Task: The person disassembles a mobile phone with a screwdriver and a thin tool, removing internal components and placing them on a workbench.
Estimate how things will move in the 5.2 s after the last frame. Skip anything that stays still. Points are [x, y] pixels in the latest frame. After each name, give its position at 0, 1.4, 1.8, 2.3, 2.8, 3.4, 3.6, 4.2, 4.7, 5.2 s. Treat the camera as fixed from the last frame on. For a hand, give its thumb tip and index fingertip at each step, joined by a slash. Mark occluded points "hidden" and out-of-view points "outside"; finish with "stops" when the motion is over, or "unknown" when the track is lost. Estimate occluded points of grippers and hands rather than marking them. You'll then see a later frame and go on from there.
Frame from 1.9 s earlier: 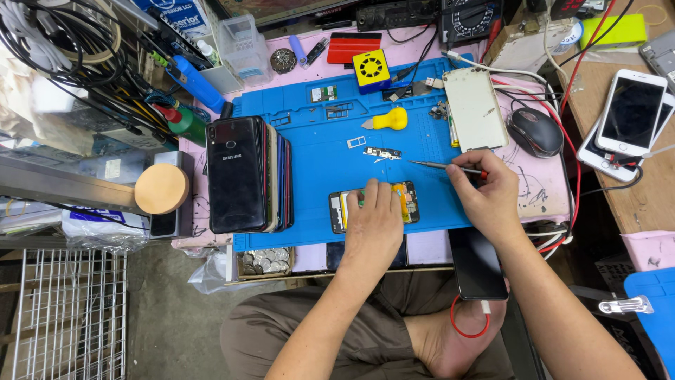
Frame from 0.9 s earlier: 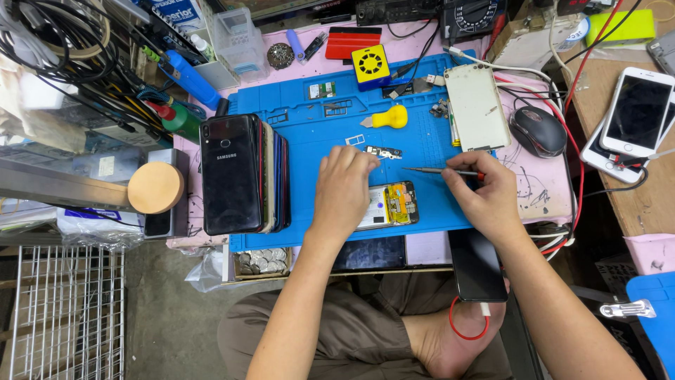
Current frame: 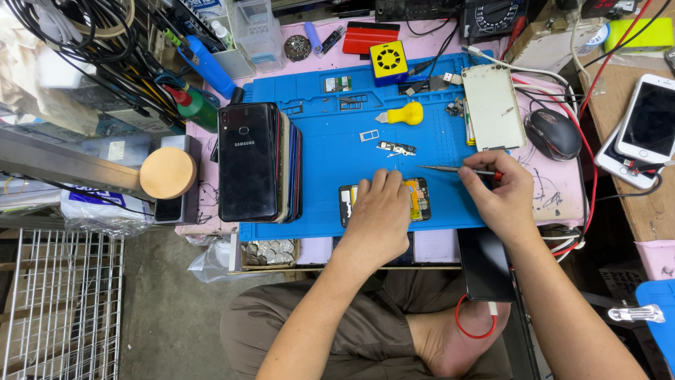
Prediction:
left hand: [392, 222]/[396, 209] [385, 216]/[382, 200] [387, 205]/[388, 201] [390, 195]/[386, 161] [394, 233]/[378, 183] [393, 234]/[381, 183] [390, 234]/[382, 182] [400, 189]/[399, 186] stops
right hand: [463, 172]/[469, 163] [462, 174]/[467, 164] [463, 172]/[468, 163] [465, 169]/[470, 161] [470, 163]/[475, 156] stops

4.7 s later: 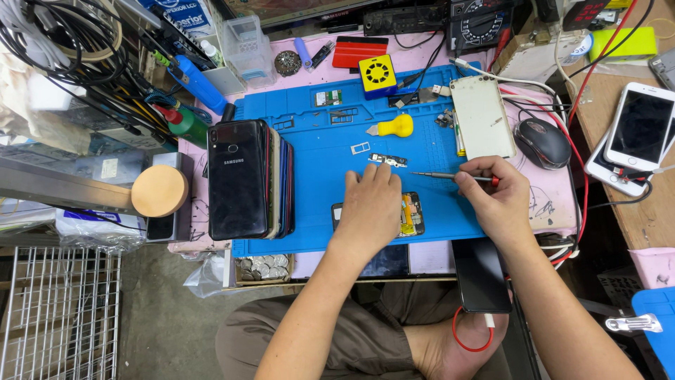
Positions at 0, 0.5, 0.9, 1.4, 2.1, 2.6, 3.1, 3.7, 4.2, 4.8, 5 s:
precision screwdriver with red cap: [455, 176] [454, 177] [453, 177] [454, 177] [452, 178] [453, 180] [447, 197] [446, 198] [447, 204] stops
small piece of yellow-green tape: [402, 202] [402, 202] [402, 202] [402, 202] [402, 202] hidden hidden hidden [407, 204] [404, 206] [389, 204]
left hand: [386, 204]/[389, 195] [389, 199]/[388, 196] [378, 191]/[373, 184] [373, 186]/[381, 178] [396, 210]/[392, 201] [389, 206]/[391, 198] [392, 205]/[391, 198] [398, 211]/[400, 206] [397, 207]/[400, 208] [399, 204]/[401, 206] [389, 197]/[390, 196]
right hand: [459, 176]/[464, 168] [459, 176]/[463, 169] [457, 176]/[463, 169] [457, 177]/[461, 171] [456, 178]/[460, 172] [457, 179]/[460, 173] [451, 193]/[453, 185] stops

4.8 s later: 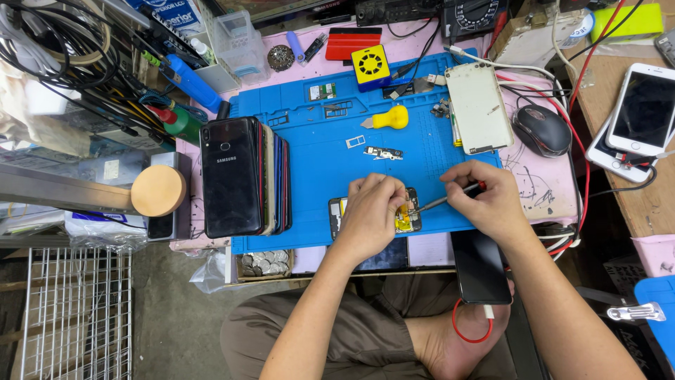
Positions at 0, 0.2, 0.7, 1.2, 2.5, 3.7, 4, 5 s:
precision screwdriver with red cap: [446, 198] [447, 199] [448, 192] [448, 192] [446, 207] [448, 200] [446, 200] [454, 182]
small piece of yellow-green tape: [400, 199] [384, 197] hidden hidden [332, 169] stops
left hand: [395, 197]/[397, 199] [385, 190]/[386, 189] [403, 212]/[406, 200] [403, 213]/[404, 208] [351, 185]/[353, 175] [368, 185]/[371, 177] [374, 180]/[379, 173] [390, 243]/[374, 193]
right hand: [448, 187]/[446, 180] [450, 187]/[447, 180] [454, 181]/[451, 172] [453, 181]/[451, 174] [446, 192]/[444, 186] [449, 186]/[446, 180] [449, 186]/[446, 180] [457, 169]/[457, 161]

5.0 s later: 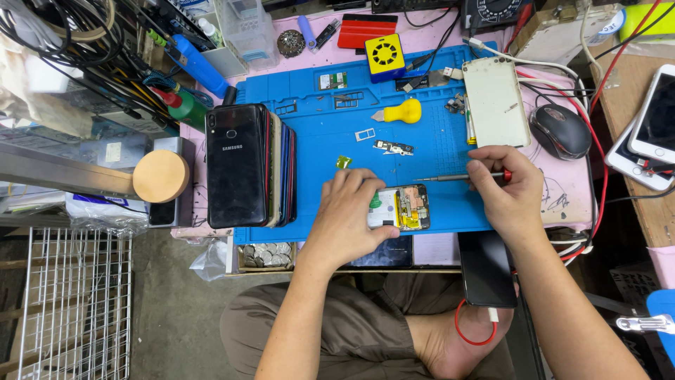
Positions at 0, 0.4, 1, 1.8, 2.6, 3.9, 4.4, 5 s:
thin metal pry tool: hidden hidden hidden hidden [348, 98] [433, 185] [437, 181] [437, 181]
left hand: [396, 238]/[382, 186] [397, 237]/[384, 188] [395, 238]/[381, 188] [381, 193]/[380, 179] [340, 97]/[338, 94] [428, 189]/[427, 178] [406, 225]/[389, 178] [401, 238]/[403, 228]
right hand: [471, 164]/[471, 156] [477, 159]/[479, 152] [466, 164]/[471, 157] [455, 174]/[457, 167] [456, 176]/[454, 169] [441, 192]/[447, 182] [447, 184]/[450, 177] [446, 184]/[449, 177]

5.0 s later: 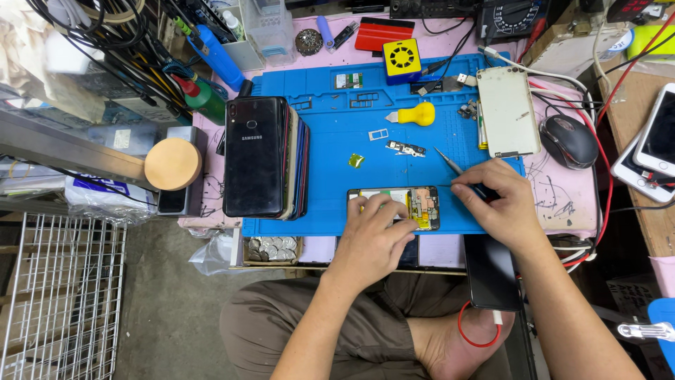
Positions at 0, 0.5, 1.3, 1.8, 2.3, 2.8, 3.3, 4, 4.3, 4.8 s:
thin metal pry tool: [447, 186] [447, 186] [448, 188] [447, 188] [447, 187] [449, 187] [449, 185] [448, 185] [452, 181] [430, 188]
left hand: [411, 239]/[414, 228] [418, 233]/[412, 227] [417, 228]/[403, 222] [414, 227]/[402, 221] [385, 202]/[375, 198] [403, 146]/[399, 143] [409, 233]/[398, 189] stops
right hand: [456, 189]/[460, 183] [457, 189]/[460, 184] [456, 191]/[460, 185] [455, 192]/[460, 186] [458, 192]/[461, 186] [458, 190]/[463, 185] [457, 188]/[461, 183] [459, 189]/[462, 184] [462, 183]/[465, 180] [438, 191]/[443, 188]

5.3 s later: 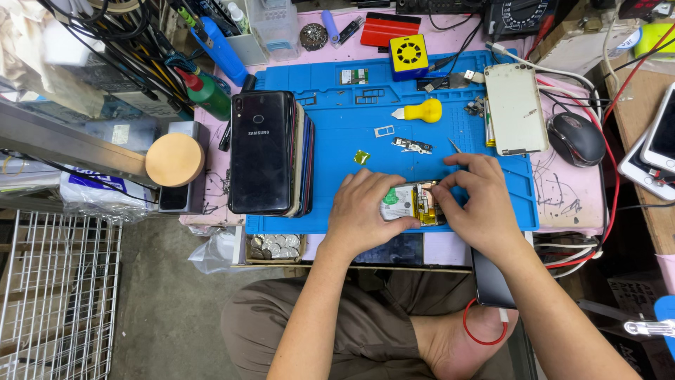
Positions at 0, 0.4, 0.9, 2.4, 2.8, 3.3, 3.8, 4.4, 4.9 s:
thin metal pry tool: [428, 188] [427, 187] [426, 186] [434, 177] [439, 197] [431, 207] [432, 212] [428, 208] [425, 211]
left hand: [417, 229]/[400, 185] [419, 230]/[402, 185] [418, 229]/[402, 185] [417, 230]/[416, 187] stops
right hand: [438, 191]/[442, 190] [436, 190]/[441, 187] [434, 189]/[437, 183] [444, 178]/[447, 171] [449, 201]/[451, 194] [437, 214]/[444, 209] [437, 214]/[449, 212] [434, 208]/[442, 207] [432, 213]/[430, 201]

